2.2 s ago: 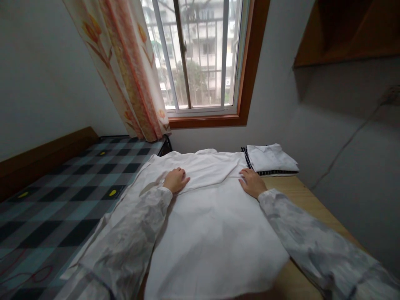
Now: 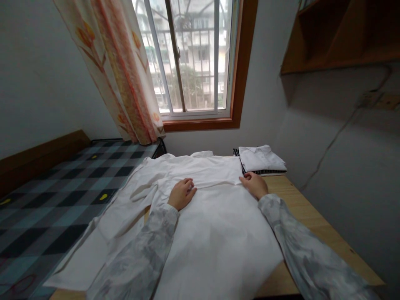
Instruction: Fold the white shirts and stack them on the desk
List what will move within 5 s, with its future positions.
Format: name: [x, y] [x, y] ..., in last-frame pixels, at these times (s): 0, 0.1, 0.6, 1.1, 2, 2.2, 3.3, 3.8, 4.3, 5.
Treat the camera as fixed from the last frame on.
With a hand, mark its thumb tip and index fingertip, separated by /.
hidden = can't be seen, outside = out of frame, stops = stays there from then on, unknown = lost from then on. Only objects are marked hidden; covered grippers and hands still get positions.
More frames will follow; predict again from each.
white long-sleeved shirt: [216, 212] [216, 212] [212, 210] [209, 205] [205, 205] [204, 205] [205, 194] [210, 184] [208, 181] [207, 181]
left hand: [196, 189]/[195, 188] [196, 189]/[195, 189] [180, 188]/[175, 186] [185, 179]/[180, 173] [154, 199]/[141, 196] [153, 198]/[141, 195] [182, 239]/[187, 205] unknown
right hand: [242, 178]/[244, 178] [242, 178]/[242, 178] [239, 175]/[238, 173] [235, 169]/[238, 158] [206, 214]/[203, 188] [197, 210]/[196, 185] [204, 184]/[204, 173] [251, 220]/[241, 201] [241, 178]/[244, 179] [237, 191]/[235, 190]

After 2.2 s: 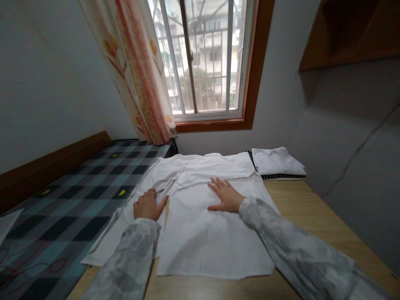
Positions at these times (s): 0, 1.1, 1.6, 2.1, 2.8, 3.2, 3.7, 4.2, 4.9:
white long-sleeved shirt: [216, 205] [217, 194] [222, 184] [219, 181] [219, 182] [219, 182] [221, 181] stops
left hand: [166, 195]/[155, 191] [194, 237]/[200, 205] unknown
right hand: [209, 210]/[208, 184] [216, 184]/[215, 173] [266, 225]/[254, 204] [255, 181]/[258, 181] [250, 194]/[248, 192] [248, 194]/[246, 194] [260, 184]/[261, 182] [246, 191]/[245, 187] [230, 184]/[234, 187]

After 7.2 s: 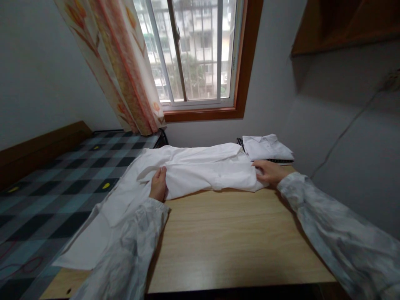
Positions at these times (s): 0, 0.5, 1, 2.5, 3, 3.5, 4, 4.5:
white long-sleeved shirt: [209, 168] [211, 170] [215, 184] [211, 196] [212, 203] [212, 207] [216, 210] [217, 211]
right hand: [257, 175]/[252, 173] [283, 182]/[287, 181] [295, 209]/[286, 205] [251, 173]/[255, 178] [256, 183]/[266, 189] [262, 182]/[264, 186] [257, 173]/[261, 169] [254, 172]/[249, 163]

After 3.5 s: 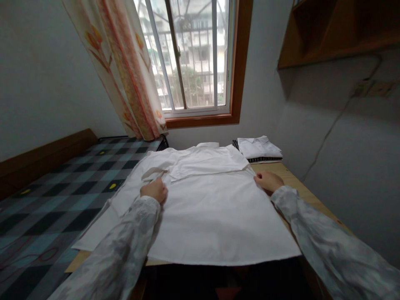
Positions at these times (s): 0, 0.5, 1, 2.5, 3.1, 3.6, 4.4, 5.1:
right hand: [255, 177]/[258, 181] [251, 170]/[254, 166] [248, 168]/[243, 161] [246, 166]/[245, 169] [245, 164]/[245, 162] stops

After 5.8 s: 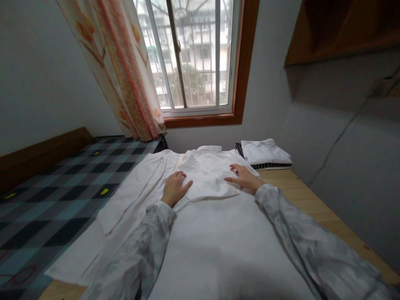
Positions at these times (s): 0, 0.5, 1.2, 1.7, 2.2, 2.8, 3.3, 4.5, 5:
white long-sleeved shirt: [217, 215] [215, 216] [217, 217] [218, 217] [217, 217] [212, 210] [210, 207] [211, 210] [211, 206]
left hand: [190, 182]/[186, 177] [179, 178]/[171, 172] [175, 174]/[173, 174] [175, 174]/[173, 175] unknown
right hand: [226, 181]/[228, 169] [235, 177]/[234, 175] [262, 192]/[260, 181] [261, 184]/[261, 188] [244, 186]/[253, 192] [233, 183]/[234, 181] [228, 180]/[229, 177] [223, 205]/[218, 185] [226, 209]/[219, 186]

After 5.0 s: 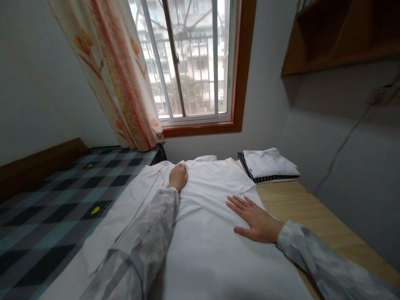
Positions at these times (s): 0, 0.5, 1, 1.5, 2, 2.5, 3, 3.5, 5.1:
white long-sleeved shirt: [216, 223] [216, 226] [213, 232] [213, 232] [215, 230] [217, 230] [217, 230] [215, 231] [213, 223]
left hand: [185, 171]/[184, 168] [186, 173]/[180, 169] [177, 197]/[177, 199] [185, 196]/[185, 187] [183, 182]/[174, 178] [178, 177]/[175, 177] [209, 213]/[208, 210] [213, 213]/[211, 211] [198, 201]/[195, 190]
right hand: [234, 231]/[225, 203] [234, 228]/[226, 204] [235, 194]/[235, 193] [226, 198]/[224, 186] [224, 207]/[223, 189] [236, 205]/[241, 196] [218, 187]/[224, 190] [215, 181]/[217, 184] [230, 167]/[233, 167]

